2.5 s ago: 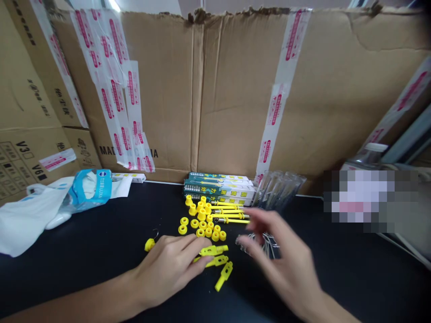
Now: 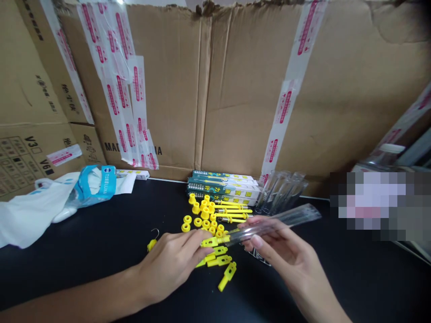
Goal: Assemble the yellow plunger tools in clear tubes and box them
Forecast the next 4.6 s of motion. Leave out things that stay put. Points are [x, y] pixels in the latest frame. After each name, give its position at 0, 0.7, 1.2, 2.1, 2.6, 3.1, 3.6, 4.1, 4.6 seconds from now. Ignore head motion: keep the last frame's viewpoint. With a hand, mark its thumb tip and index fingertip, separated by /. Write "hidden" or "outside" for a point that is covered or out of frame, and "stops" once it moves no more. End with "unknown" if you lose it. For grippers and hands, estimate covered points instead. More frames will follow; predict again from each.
yellow plunger rod with spring and hook: [201, 244] [204, 254] [213, 248] [218, 250] [244, 232] [249, 236] [258, 238] [262, 242] [260, 244]
clear plastic tube: [273, 225] [259, 237] [266, 234] [263, 245] [285, 231] [274, 232] [265, 237] [261, 242] [258, 245]
left hand: [212, 247]/[212, 244] [198, 260]/[219, 247] [213, 251]/[203, 254] [215, 268]/[202, 251] [210, 257]/[204, 234] [201, 244]/[209, 231] [213, 254]/[212, 241] [208, 254]/[217, 247] [207, 251]/[222, 244]
right hand: [253, 237]/[249, 224] [236, 247]/[235, 237] [240, 245]/[238, 236] [230, 251]/[235, 250] [255, 230]/[263, 232] [248, 234]/[250, 234] [240, 243]/[243, 233] [233, 251]/[234, 240] [228, 259]/[230, 249]

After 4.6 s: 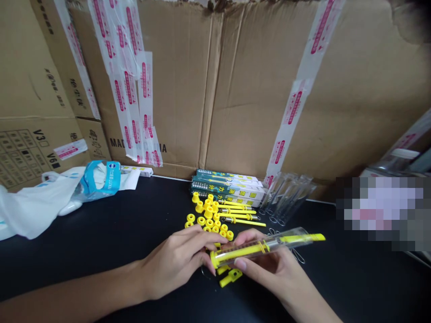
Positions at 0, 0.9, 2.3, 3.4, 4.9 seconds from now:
yellow plunger rod with spring and hook: [267, 245] [276, 264] [238, 219] [235, 239] [233, 225]
clear plastic tube: [264, 246] [273, 264] [241, 219] [238, 240] [244, 225]
left hand: [212, 250]/[227, 243] [221, 255]/[219, 235] [202, 219]/[198, 219] [190, 227]/[190, 234] [199, 214]/[202, 214]
right hand: [234, 259]/[235, 248] [237, 258]/[242, 244] [267, 225]/[262, 208] [252, 252]/[250, 247] [270, 224]/[267, 218]

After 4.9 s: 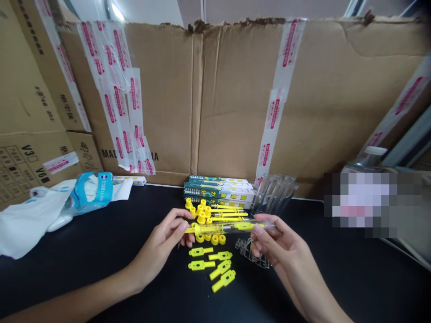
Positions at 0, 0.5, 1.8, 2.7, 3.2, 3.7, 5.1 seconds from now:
yellow plunger rod with spring and hook: [222, 229] [228, 229] [234, 240] [213, 249] [206, 253] [189, 217] [195, 236]
clear plastic tube: [232, 228] [237, 228] [234, 241] [213, 249] [206, 253] [189, 217] [195, 236]
left hand: [189, 220]/[193, 220] [190, 228]/[197, 216] [204, 271]/[215, 249] [194, 240]/[201, 235] [208, 257]/[213, 249] [190, 216]/[192, 213] [198, 238]/[201, 230]
right hand: [255, 225]/[255, 220] [263, 224]/[259, 216] [251, 228]/[247, 209] [231, 254]/[239, 245] [221, 269]/[227, 243] [237, 232]/[230, 226] [243, 233]/[237, 220]

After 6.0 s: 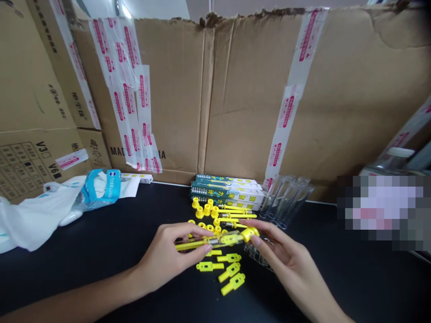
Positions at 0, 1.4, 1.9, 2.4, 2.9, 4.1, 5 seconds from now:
yellow plunger rod with spring and hook: [207, 241] [207, 244] [206, 247] [206, 248] [205, 250] [205, 247] [205, 246]
clear plastic tube: [207, 241] [207, 244] [206, 247] [206, 248] [205, 250] [205, 247] [205, 246]
yellow flanged sleeve plug: [250, 234] [243, 240] [243, 244] [243, 246] [243, 248] [243, 240] [245, 239]
left hand: [208, 245]/[212, 238] [210, 246]/[212, 241] [211, 249]/[213, 245] [211, 250]/[212, 245] [207, 253]/[211, 247] [207, 251]/[214, 244] [206, 249]/[212, 241]
right hand: [252, 238]/[243, 224] [246, 247]/[243, 234] [245, 249]/[244, 241] [244, 252]/[243, 243] [244, 247]/[239, 247] [247, 236]/[239, 234] [246, 245]/[240, 233]

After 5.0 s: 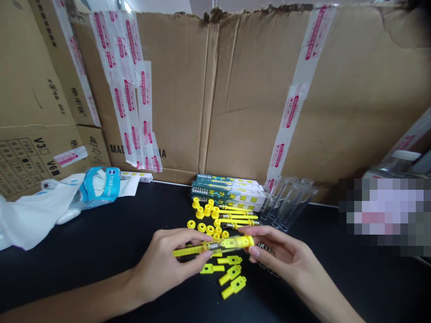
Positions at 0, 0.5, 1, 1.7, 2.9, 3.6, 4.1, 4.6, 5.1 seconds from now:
yellow plunger rod with spring and hook: [205, 248] [204, 253] [204, 258] [207, 253] [207, 248] [206, 250] [201, 235] [195, 220] [201, 230]
clear plastic tube: [205, 248] [204, 253] [204, 258] [207, 253] [207, 248] [206, 250] [201, 235] [195, 220] [201, 230]
yellow flanged sleeve plug: [246, 241] [245, 249] [244, 254] [249, 246] [249, 240] [245, 243] [235, 224] [222, 204] [231, 217]
yellow round ring cap: hidden [232, 240] [232, 240] [232, 240] [232, 240] [232, 240] [232, 240] [232, 240] [241, 238]
left hand: [206, 251]/[213, 243] [207, 254]/[214, 247] [203, 262]/[211, 259] [204, 258]/[212, 251] [206, 252]/[211, 248] [206, 251]/[211, 247] [204, 237]/[206, 234] [199, 222]/[201, 219] [203, 232]/[205, 230]
right hand: [248, 248]/[241, 235] [246, 254]/[244, 243] [242, 262]/[243, 248] [249, 251]/[244, 237] [251, 249]/[248, 234] [252, 250]/[246, 235] [262, 232]/[254, 228] [243, 245]/[238, 239] [239, 239]/[241, 239]

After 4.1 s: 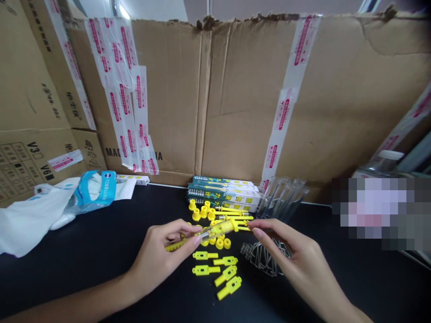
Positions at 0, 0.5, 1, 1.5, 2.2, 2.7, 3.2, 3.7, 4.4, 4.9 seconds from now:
yellow plunger rod with spring and hook: [197, 237] [191, 222] [197, 232] [199, 242] [200, 244] [200, 246] [202, 250] [203, 247] [202, 248] [203, 251]
clear plastic tube: [197, 237] [191, 222] [197, 232] [199, 242] [200, 244] [200, 246] [202, 250] [203, 247] [202, 248] [203, 251]
yellow flanged sleeve plug: [230, 225] [217, 206] [226, 218] [234, 233] [234, 237] [236, 238] [237, 243] [238, 238] [237, 239] [238, 244]
yellow round ring cap: [227, 243] [227, 243] [234, 238] [249, 237] [246, 239] [253, 238] [254, 245] [257, 240] [254, 242] [253, 246]
left hand: [200, 238]/[201, 236] [194, 223]/[196, 221] [199, 233]/[201, 231] [201, 244]/[202, 243] [201, 248]/[202, 248] [201, 247]/[200, 248] [203, 251]/[203, 248] [203, 248]/[206, 245] [203, 249]/[205, 247] [204, 252]/[206, 248]
right hand: [256, 232]/[249, 228] [238, 246]/[233, 240] [234, 239]/[236, 239] [249, 236]/[243, 225] [250, 238]/[247, 254] [248, 239]/[245, 240] [249, 241]/[249, 254] [250, 240]/[245, 233] [248, 241]/[245, 235] [246, 240]/[243, 240]

